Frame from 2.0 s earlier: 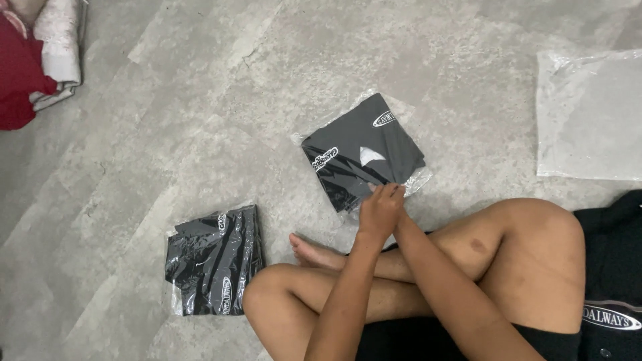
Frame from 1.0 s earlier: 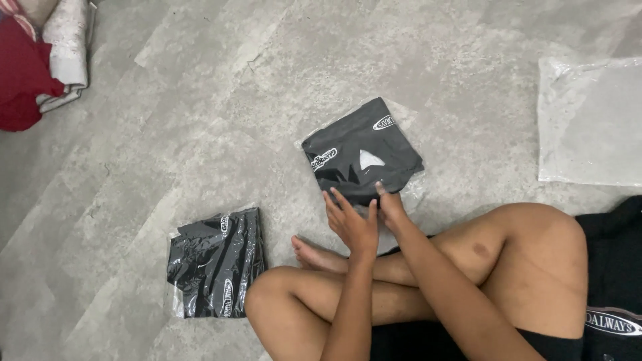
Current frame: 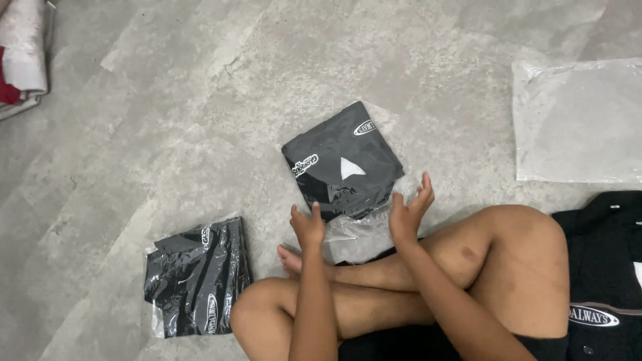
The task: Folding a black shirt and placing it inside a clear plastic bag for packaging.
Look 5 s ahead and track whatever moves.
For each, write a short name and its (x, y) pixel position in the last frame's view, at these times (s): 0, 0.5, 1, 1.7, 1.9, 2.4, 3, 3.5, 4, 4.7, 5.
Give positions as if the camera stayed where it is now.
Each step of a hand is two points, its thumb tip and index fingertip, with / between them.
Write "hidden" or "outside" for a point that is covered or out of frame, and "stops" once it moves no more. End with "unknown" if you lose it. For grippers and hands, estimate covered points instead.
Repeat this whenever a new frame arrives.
folded black shirt with white logos: (342, 161) (339, 168) (337, 168) (335, 166) (333, 172) (332, 171) (331, 174) (338, 187) (399, 177) (429, 178) (429, 178)
clear plastic bag: (345, 168) (346, 172) (345, 171) (344, 167) (342, 171) (349, 170) (350, 174) (350, 186) (306, 191) (378, 194) (331, 169)
left hand: (316, 203)/(294, 206) (351, 214)/(330, 198) (357, 231)/(361, 220) (361, 220)/(351, 207) (378, 230)/(367, 219) (284, 182)/(275, 177) (289, 177)/(287, 177) (285, 184)/(291, 183) (241, 200)/(248, 198) (362, 240)/(362, 241) (323, 231)/(325, 227)
right hand: (396, 196)/(425, 174) (368, 195)/(369, 171) (395, 221)/(390, 208) (368, 214)/(372, 206) (378, 196)/(392, 190) (386, 183)/(400, 171) (394, 170)/(394, 171) (365, 184)/(373, 190) (429, 162)/(444, 158) (421, 133)/(387, 158) (381, 165)/(377, 173)

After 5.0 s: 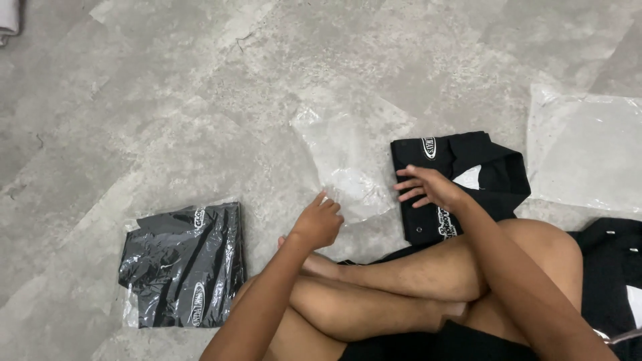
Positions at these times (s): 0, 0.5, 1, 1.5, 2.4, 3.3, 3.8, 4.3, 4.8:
folded black shirt with white logos: (458, 186) (458, 186) (459, 185) (453, 175) (441, 177) (438, 203) (458, 192) (453, 200) (461, 192)
clear plastic bag: (346, 163) (321, 184) (317, 182) (321, 153) (309, 164) (309, 164) (313, 166) (333, 159) (361, 154)
left hand: (334, 227)/(335, 223) (344, 213)/(317, 205) (349, 220)/(321, 197) (332, 202)/(319, 187) (388, 207)/(377, 200) (394, 199)/(393, 196) (384, 203)/(371, 189) (365, 191)/(366, 190) (406, 206)/(407, 204)
right hand: (408, 165)/(396, 173) (372, 222)/(365, 204) (418, 190)/(414, 152) (428, 169)/(448, 139) (437, 157)/(440, 150) (397, 239)/(391, 189) (433, 196)/(421, 155) (425, 203)/(404, 172) (420, 191)/(408, 163)

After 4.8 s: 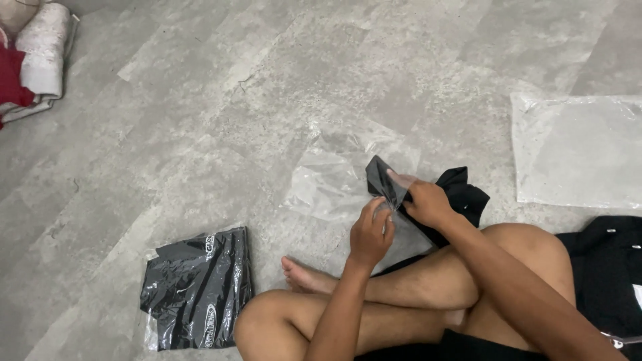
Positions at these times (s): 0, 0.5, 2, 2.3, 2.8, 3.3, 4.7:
folded black shirt with white logos: (427, 199) (419, 199) (364, 190) (363, 189) (364, 189) (366, 190) (350, 190)
clear plastic bag: (346, 172) (350, 178) (348, 168) (349, 167) (349, 168) (351, 167) (337, 162)
left hand: (387, 216)/(388, 215) (404, 223)/(404, 220) (331, 214)/(324, 213) (331, 214)/(326, 213) (330, 215)/(326, 213) (331, 215)/(325, 215) (336, 214)/(325, 194)
right hand: (402, 202)/(388, 177) (392, 205)/(384, 184) (401, 171)/(396, 174) (410, 169)/(410, 169) (415, 172)/(413, 177) (418, 180)/(436, 178) (373, 208)/(376, 202)

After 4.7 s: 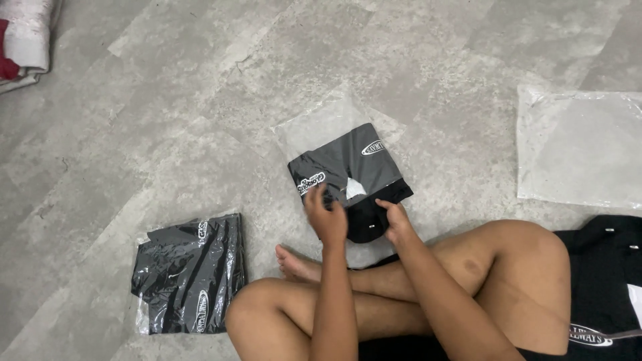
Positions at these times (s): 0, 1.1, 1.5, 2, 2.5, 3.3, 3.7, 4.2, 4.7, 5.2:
folded black shirt with white logos: (350, 180) (334, 195) (328, 200) (359, 175) (360, 172) (346, 177) (351, 175) (351, 168) (343, 156) (341, 152)
clear plastic bag: (338, 151) (325, 176) (322, 186) (355, 161) (357, 156) (346, 168) (350, 168) (354, 167) (347, 158) (344, 158)
left hand: (335, 206)/(325, 184) (369, 202)/(364, 183) (373, 202)/(375, 199) (320, 201)/(320, 206) (376, 200)/(347, 178) (379, 204)/(379, 210) (371, 210)/(377, 201) (384, 207)/(385, 212) (384, 214)/(388, 209) (325, 202)/(305, 205)
right hand: (373, 200)/(376, 194) (374, 205)/(378, 201) (367, 204)/(370, 203) (370, 183)/(393, 193) (370, 196)/(376, 194) (365, 207)/(367, 209) (370, 193)/(375, 198) (363, 184)/(384, 189) (363, 170)/(368, 175) (409, 206)/(425, 205)

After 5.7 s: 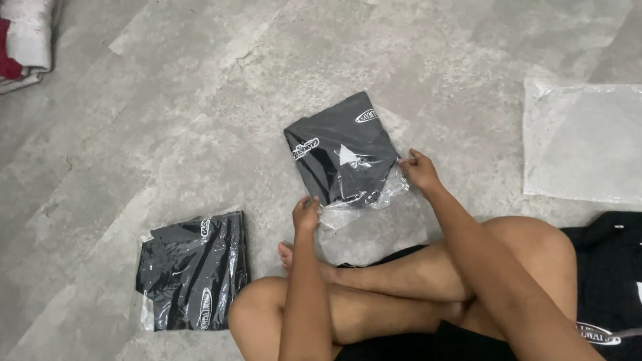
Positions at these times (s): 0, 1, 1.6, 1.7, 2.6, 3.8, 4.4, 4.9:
folded black shirt with white logos: (342, 150) (441, 112) (387, 167) (386, 169) (355, 153) (352, 145) stops
clear plastic bag: (345, 154) (440, 116) (387, 175) (386, 176) (358, 159) (354, 149) stops
left hand: (318, 199)/(310, 200) (336, 197)/(331, 196) (342, 199)/(328, 197) (347, 204)/(329, 197) (325, 203)/(326, 205) (364, 206)/(369, 187) (369, 215)/(366, 198) (361, 200)/(362, 202)
right hand: (399, 164)/(408, 152) (472, 131)/(466, 125) (379, 178)/(381, 162) (415, 177)/(438, 167) (402, 180)/(409, 182) (388, 212)/(385, 204) (383, 204)/(382, 202) (383, 192)/(386, 194)

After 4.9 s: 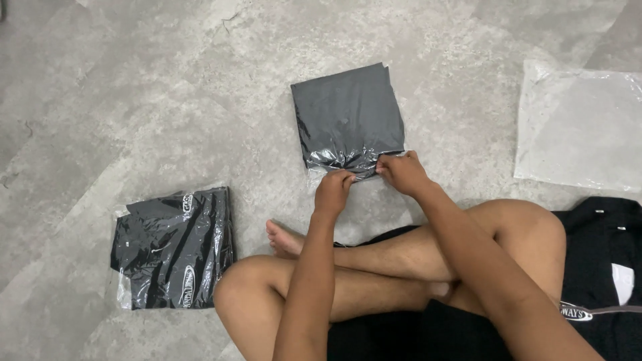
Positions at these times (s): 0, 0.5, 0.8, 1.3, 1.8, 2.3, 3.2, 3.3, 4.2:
folded black shirt with white logos: (348, 121) (348, 120) (345, 120) (346, 121) (345, 119) (346, 118) (381, 139) (380, 142) (374, 161)
clear plastic bag: (349, 124) (348, 122) (346, 123) (348, 125) (346, 122) (346, 120) (381, 143) (380, 145) (371, 161)
left hand: (356, 176)/(356, 178) (348, 171)/(343, 176) (340, 176)/(326, 178) (321, 183)/(302, 177) (322, 178)/(304, 168) (331, 174)/(333, 170) (325, 168)/(321, 173) (323, 168)/(319, 173) (342, 181)/(317, 171)
right hand: (378, 169)/(381, 172) (377, 170)/(386, 170) (387, 167)/(395, 164) (401, 162)/(415, 143) (397, 155)/(405, 154) (384, 147)/(393, 138) (331, 206)/(326, 179) (353, 169)/(351, 155) (361, 185)/(361, 161)

